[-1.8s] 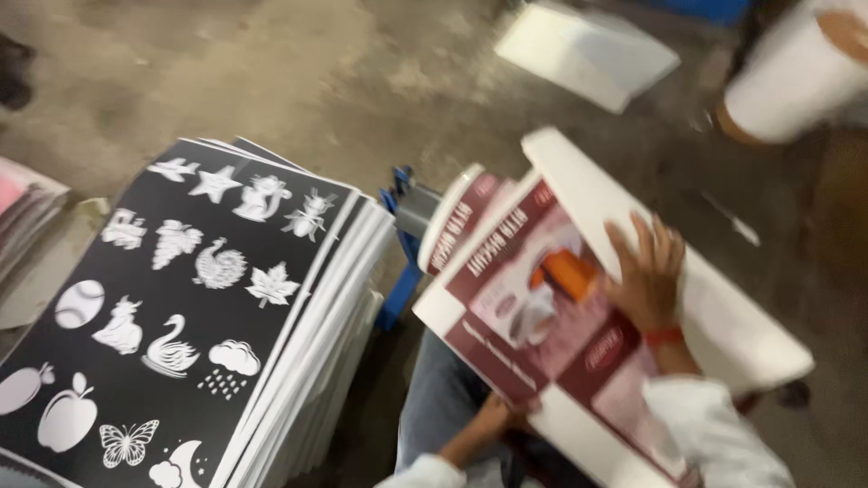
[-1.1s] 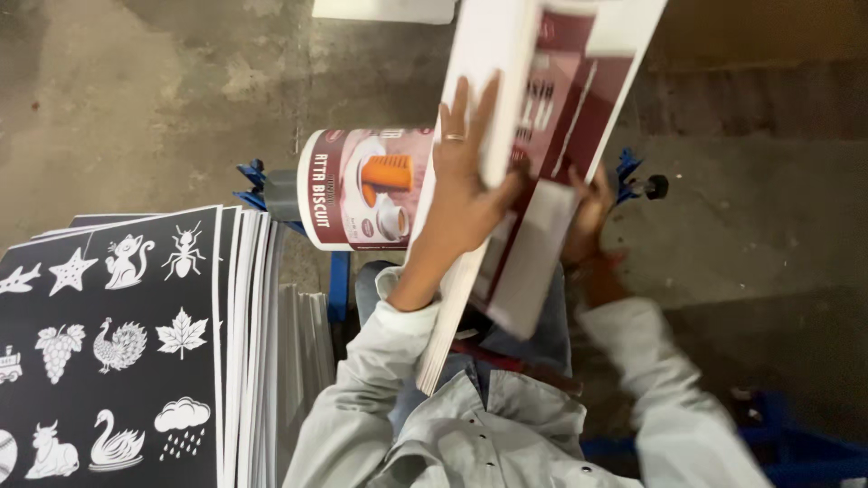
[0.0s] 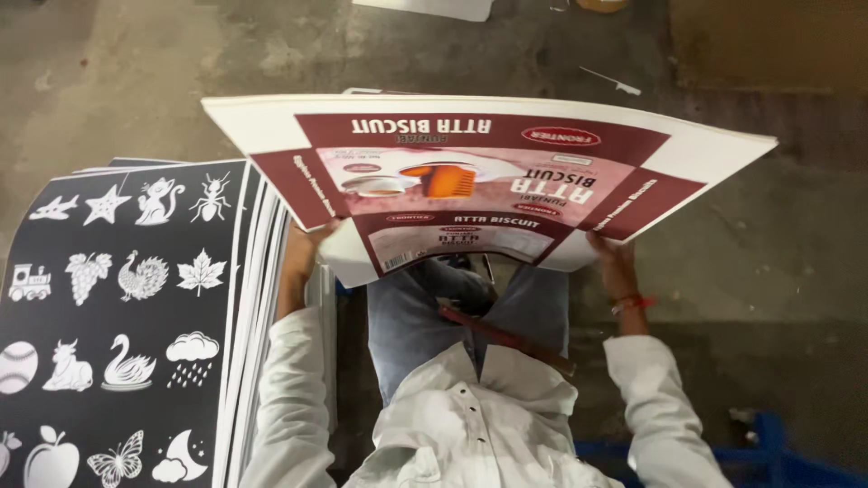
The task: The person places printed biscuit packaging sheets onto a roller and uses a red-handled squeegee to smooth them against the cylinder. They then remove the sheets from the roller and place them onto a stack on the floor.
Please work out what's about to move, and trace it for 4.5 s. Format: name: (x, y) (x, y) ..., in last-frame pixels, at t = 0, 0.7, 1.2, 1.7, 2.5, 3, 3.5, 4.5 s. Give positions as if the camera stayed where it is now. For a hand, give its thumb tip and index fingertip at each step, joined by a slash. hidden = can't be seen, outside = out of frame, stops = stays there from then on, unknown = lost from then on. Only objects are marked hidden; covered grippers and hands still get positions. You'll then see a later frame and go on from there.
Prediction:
stack of flat printed biscuit packaging sheets: (468, 179) (435, 115) outside hidden outside hidden hidden hidden
roll of printed biscuit packaging sheets: (387, 165) (387, 165) (387, 165) (387, 165) (387, 165) (387, 165) (396, 180) (393, 186)
long red blade tool with wooden handle: (506, 339) (506, 339) (506, 339) (506, 339) (506, 339) (431, 386) (433, 370) (491, 281)
left hand: (339, 223)/(333, 208) (309, 263)/(304, 255) outside outside outside (112, 318)/(56, 302) (341, 128)/(332, 139) (354, 210)/(334, 186)
right hand: (592, 233)/(596, 222) (537, 245)/(553, 225) (119, 225)/(102, 165) outside (258, 446)/(250, 436) (406, 423)/(414, 394) (420, 398)/(430, 382) (472, 297)/(454, 294)

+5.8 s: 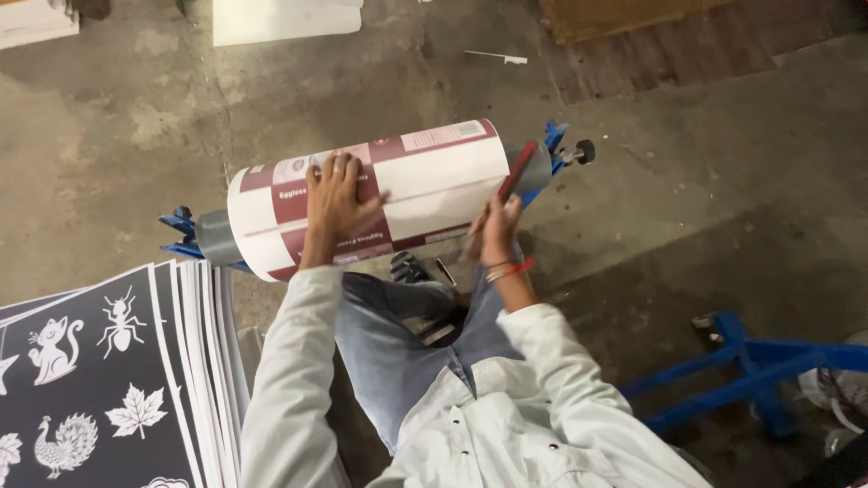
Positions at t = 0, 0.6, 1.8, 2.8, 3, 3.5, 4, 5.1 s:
roll of printed biscuit packaging sheets: (369, 198) (362, 197) (347, 195) (350, 201) (346, 207) (346, 207) (350, 213) (353, 201)
long red blade tool with wooden handle: (502, 198) (453, 266) (497, 243) (505, 199) (511, 183) (504, 218) (507, 226) (498, 185)
left hand: (385, 194)/(355, 158) (368, 221)/(350, 179) (330, 161)/(326, 145) (355, 210)/(345, 175) (371, 215)/(336, 181) (374, 215)/(339, 176) (370, 211)/(338, 177) (379, 214)/(348, 169)
right hand: (492, 194)/(495, 194) (444, 251)/(447, 251) (490, 248)/(494, 243) (495, 201)/(499, 197) (499, 185)/(508, 183) (502, 213)/(504, 208) (503, 227)/(506, 224) (491, 195)/(492, 189)

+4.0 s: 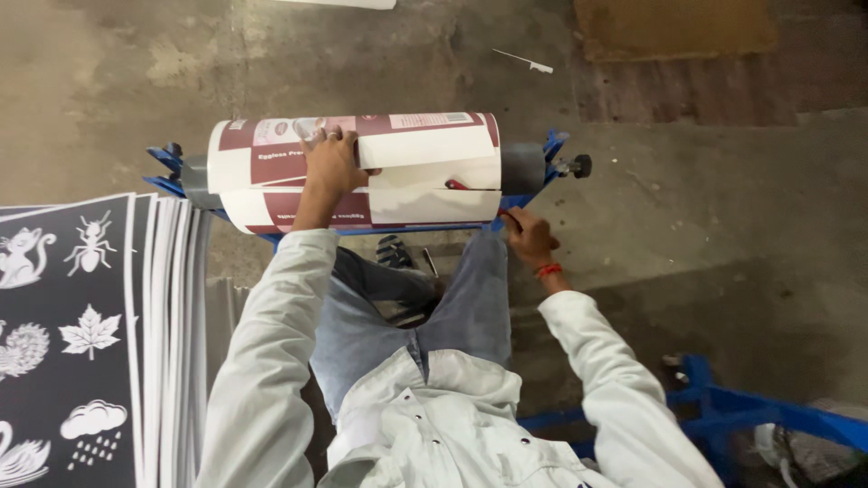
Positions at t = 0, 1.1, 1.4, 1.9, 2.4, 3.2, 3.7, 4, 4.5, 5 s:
roll of printed biscuit packaging sheets: (355, 172) (360, 162) (372, 162) (394, 166) (397, 173) (365, 162) (358, 170) (375, 168) (380, 167) (384, 179)
long red blade tool with wooden handle: (506, 214) (504, 169) (464, 179) (422, 202) (403, 287) (479, 264) (495, 199) (420, 223) (389, 247) (438, 215)
left hand: (375, 174)/(351, 135) (383, 179)/(361, 129) (391, 184)/(370, 140) (397, 180)/(386, 144) (387, 175)/(374, 126) (358, 166)/(343, 115) (347, 138)/(348, 116) (355, 149)/(352, 125) (366, 177)/(357, 137) (347, 135)/(350, 121)
right hand: (501, 214)/(505, 213) (495, 177)/(498, 172) (453, 193)/(445, 187) (405, 208)/(410, 201) (395, 289)/(403, 286) (476, 272)/(472, 274) (490, 195)/(488, 196) (420, 202)/(421, 201) (384, 228)/(381, 225) (437, 218)/(437, 224)

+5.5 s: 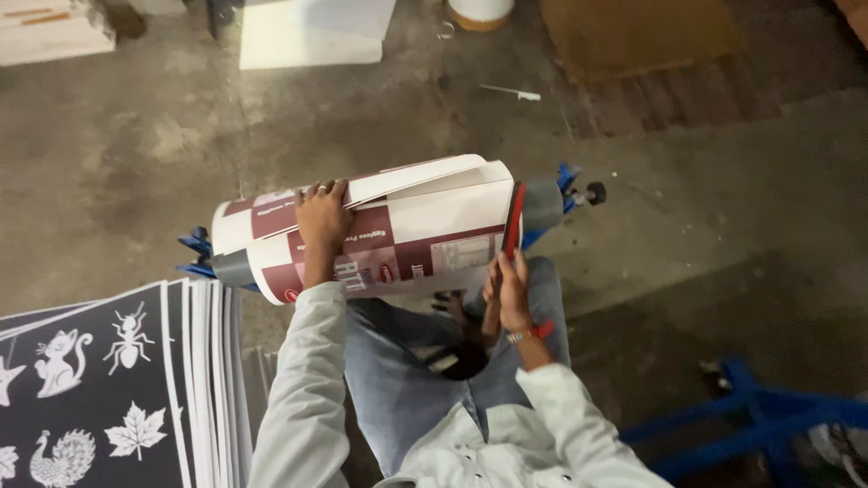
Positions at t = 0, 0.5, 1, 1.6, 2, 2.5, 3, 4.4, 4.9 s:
roll of printed biscuit packaging sheets: (369, 230) (364, 218) (369, 229) (367, 214) (360, 217) (361, 218) (392, 237) (362, 227) (369, 224)
long red blade tool with wooden handle: (506, 255) (393, 305) (504, 248) (399, 300) (411, 254) (502, 225) (420, 307) (413, 308) (464, 250)
left hand: (346, 203)/(345, 180) (354, 254)/(346, 221) (335, 193)/(341, 180) (345, 246)/(336, 209) (328, 190)/(324, 175) (338, 211)/(332, 182) (355, 250)/(346, 214) (355, 261)/(339, 220) (339, 191)/(339, 185)
right hand: (502, 254)/(500, 256) (381, 294)/(378, 291) (500, 242)/(499, 245) (385, 282)/(384, 281) (405, 255)/(408, 260) (497, 218)/(496, 221) (405, 293)/(405, 297) (402, 296)/(402, 296) (459, 248)/(458, 249)

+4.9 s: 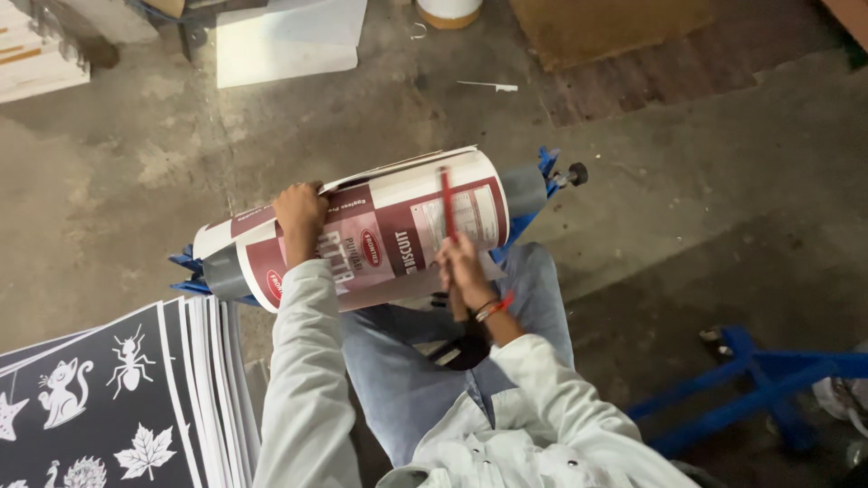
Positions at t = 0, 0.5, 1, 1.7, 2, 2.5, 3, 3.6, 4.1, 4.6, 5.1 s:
roll of printed biscuit packaging sheets: (355, 228) (349, 231) (377, 231) (381, 236) (380, 234) (376, 235) (368, 228) (373, 230) (340, 236) (332, 235) (329, 237)
long red blade tool with wooden handle: (452, 244) (488, 218) (439, 273) (510, 204) (514, 245) (502, 261) (388, 313) (357, 285) (500, 192) (501, 209) (499, 245)
left hand: (322, 196)/(322, 191) (333, 237)/(315, 208) (352, 241)/(329, 211) (354, 244)/(331, 217) (356, 243)/(331, 216) (348, 245)/(325, 215) (332, 229)/(323, 213) (332, 227)/(325, 215) (323, 231)/(311, 218) (317, 232)/(302, 211) (319, 230)/(302, 213)
right hand: (446, 242)/(445, 244) (479, 214)/(480, 215) (430, 269)/(431, 277) (514, 209)/(522, 211) (509, 246)/(516, 241) (498, 263)/(503, 262) (386, 323)/(368, 299) (346, 292)/(334, 271) (502, 197)/(505, 198) (504, 208)/(508, 212) (504, 242)/(504, 239)

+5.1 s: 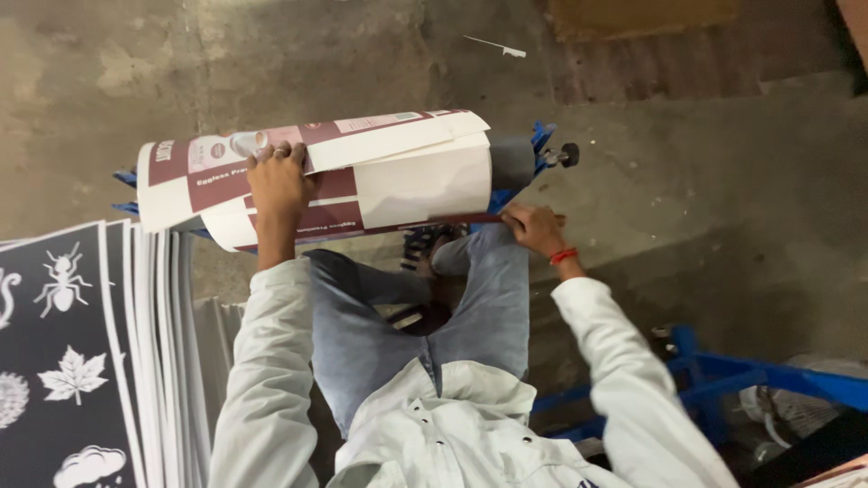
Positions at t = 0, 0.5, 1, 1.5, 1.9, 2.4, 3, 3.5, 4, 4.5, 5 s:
roll of printed biscuit packaging sheets: (325, 179) (345, 177) (335, 166) (330, 171) (328, 175) stops
long red blade tool with wooden handle: (499, 218) (407, 227) (402, 206) (501, 174) (498, 183) (499, 174) (492, 178) (462, 220) (384, 174) (496, 167) (428, 180)
left hand: (317, 169)/(301, 148) (313, 166)/(307, 148) (319, 178)/(303, 150) (319, 187)/(308, 150) (322, 179)/(304, 153) stops
right hand: (505, 216)/(505, 214) (420, 247)/(409, 218) (409, 212)/(407, 206) (508, 174)/(514, 174) (503, 188)/(509, 189) (504, 175)/(510, 176) (499, 183)/(503, 184) (460, 224)/(463, 219) (396, 181)/(369, 173) (510, 178)/(477, 165) (445, 204)/(413, 181)

